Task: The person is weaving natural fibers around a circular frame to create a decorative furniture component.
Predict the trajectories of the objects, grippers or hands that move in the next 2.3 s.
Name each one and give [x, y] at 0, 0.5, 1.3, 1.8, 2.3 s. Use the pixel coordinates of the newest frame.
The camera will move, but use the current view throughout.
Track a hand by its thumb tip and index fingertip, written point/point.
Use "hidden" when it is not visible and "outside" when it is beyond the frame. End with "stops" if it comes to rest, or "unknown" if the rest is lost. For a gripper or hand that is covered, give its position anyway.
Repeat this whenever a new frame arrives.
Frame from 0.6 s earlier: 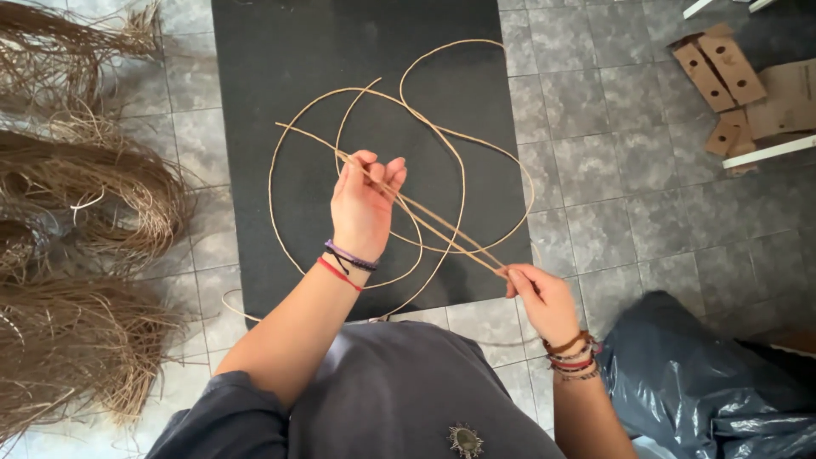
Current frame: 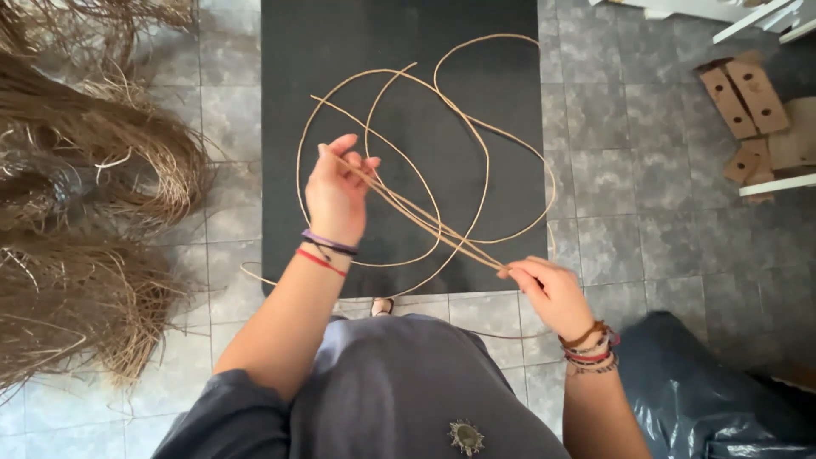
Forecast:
bunch of thin wicker strands: [427, 222] [415, 289] outside outside outside
left hand: [321, 147]/[350, 140] [407, 303]/[407, 262] outside/[163, 443] outside outside
right hand: [511, 267]/[501, 272] [431, 281]/[443, 282] outside [130, 452]/[134, 437] outside

